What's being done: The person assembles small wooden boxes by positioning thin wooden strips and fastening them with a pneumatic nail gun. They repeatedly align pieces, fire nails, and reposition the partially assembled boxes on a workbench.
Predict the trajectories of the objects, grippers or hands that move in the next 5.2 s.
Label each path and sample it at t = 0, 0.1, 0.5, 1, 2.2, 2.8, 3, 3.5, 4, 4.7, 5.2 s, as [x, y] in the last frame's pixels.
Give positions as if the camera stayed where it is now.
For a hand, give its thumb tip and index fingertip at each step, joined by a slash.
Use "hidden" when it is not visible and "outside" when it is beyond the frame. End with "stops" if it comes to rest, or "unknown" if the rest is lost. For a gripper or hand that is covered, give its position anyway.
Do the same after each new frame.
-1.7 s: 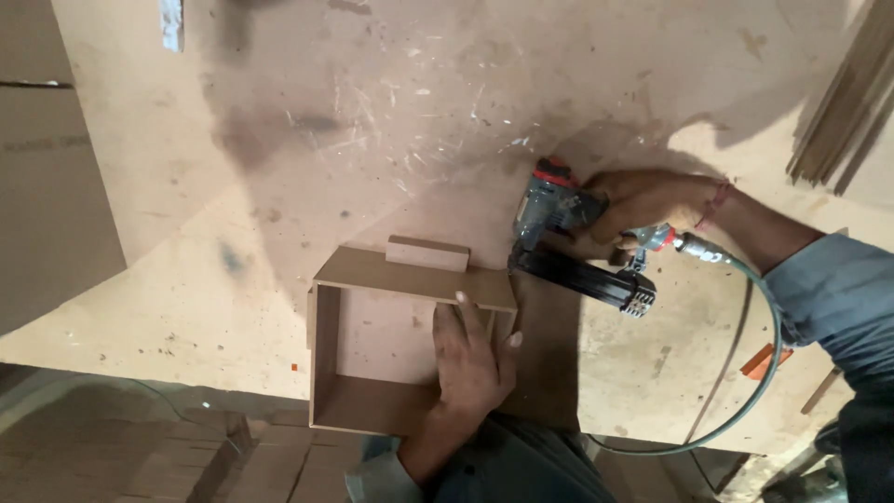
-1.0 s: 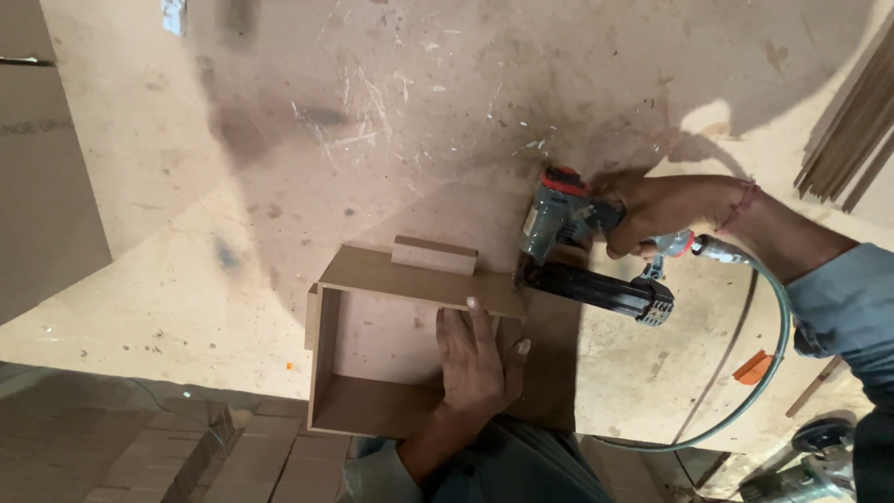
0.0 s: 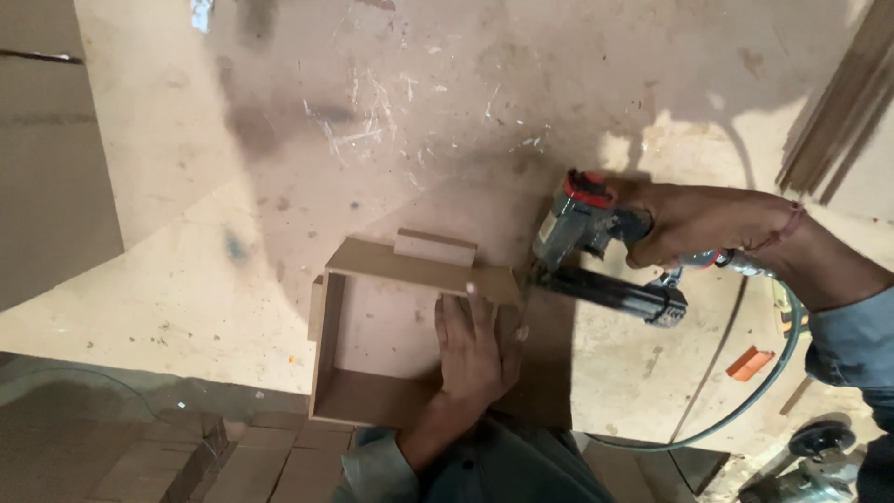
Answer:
open wooden box frame: [411, 338] [409, 339] [409, 348] [440, 340] [454, 331] [455, 325] [454, 326] [440, 324] [413, 313] stops
grey and red pneumatic nail gun: [594, 240] [596, 247] [593, 303] [558, 283] [386, 178] [375, 174] [376, 176] [393, 190] [348, 175] [228, 306] [246, 265]
left hand: [520, 331]/[470, 286] [511, 335]/[467, 287] [335, 308]/[307, 263] [338, 296]/[322, 254] [322, 255]/[319, 246] [330, 262]/[280, 231] [331, 264]/[282, 230] [270, 253]/[269, 228] [255, 242]/[250, 210] [175, 273]/[143, 242] [197, 232]/[209, 223]
right hand: [631, 267]/[592, 224] [629, 274]/[601, 235] [602, 337]/[608, 314] [556, 309]/[575, 287] [399, 180]/[402, 164] [403, 183]/[397, 188] [397, 189]/[390, 184] [414, 194]/[402, 140] [362, 194]/[351, 163] [172, 348]/[227, 290] [194, 301]/[266, 265]

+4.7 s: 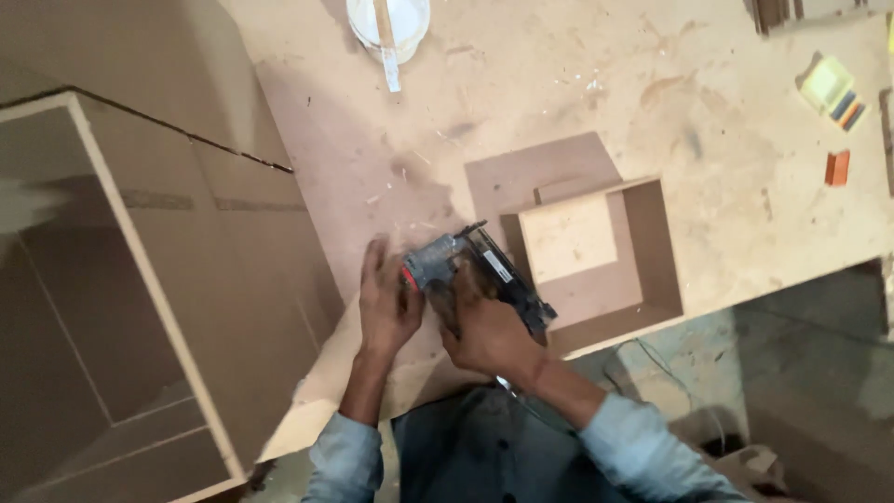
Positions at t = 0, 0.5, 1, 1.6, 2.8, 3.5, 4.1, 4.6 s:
open wooden box frame: [594, 265] [594, 265] [594, 265] [594, 265] [594, 265] [594, 265] [654, 208] [658, 202]
grey and red pneumatic nail gun: [468, 277] [452, 270] [451, 266] [448, 265] [707, 403] [680, 405] [623, 347] [621, 340]
left hand: [417, 281]/[402, 249] [408, 267]/[420, 246] [405, 265]/[418, 243] [400, 261]/[414, 242] [528, 354]/[545, 297] [601, 311]/[639, 278] [630, 285]/[677, 289] [637, 283]/[683, 281]
right hand: [442, 324]/[469, 253] [427, 312]/[465, 267] [425, 309]/[462, 263] [421, 316]/[463, 264] [660, 444]/[720, 394] [668, 431]/[705, 416] [613, 361]/[613, 347] [613, 356]/[612, 341]

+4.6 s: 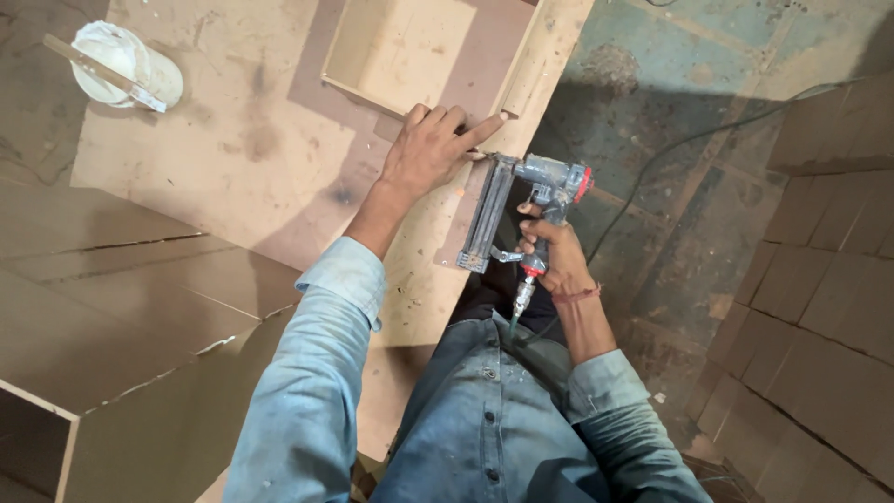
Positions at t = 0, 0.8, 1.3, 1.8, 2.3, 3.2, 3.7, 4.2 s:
open wooden box frame: [433, 53] [443, 51] [450, 46] [446, 73] stops
grey and red pneumatic nail gun: [528, 203] [533, 204] [532, 206] [492, 230] [491, 231] [488, 219] [485, 216] [533, 207]
left hand: [475, 154]/[503, 116] [482, 135]/[501, 117] [483, 134]/[504, 118] [433, 194]/[438, 188] [463, 222]/[446, 208] [450, 211]/[431, 197] [447, 207]/[427, 192] [442, 214]/[405, 170]
right hand: [528, 226]/[523, 209] [528, 231]/[525, 210] [526, 233]/[524, 211] [480, 267]/[505, 212] [463, 281]/[489, 229] [453, 275]/[478, 220] [450, 270]/[473, 221] [531, 244]/[564, 193]

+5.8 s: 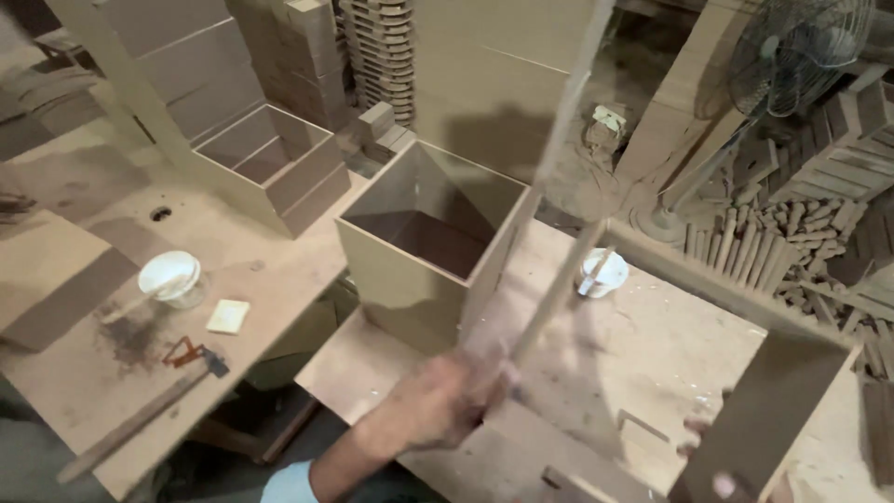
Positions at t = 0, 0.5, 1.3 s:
open wooden box frame: [670, 384] [555, 186] [518, 186]
left hand: [487, 419]/[509, 386] [450, 226]/[450, 139] [429, 214]/[432, 179]

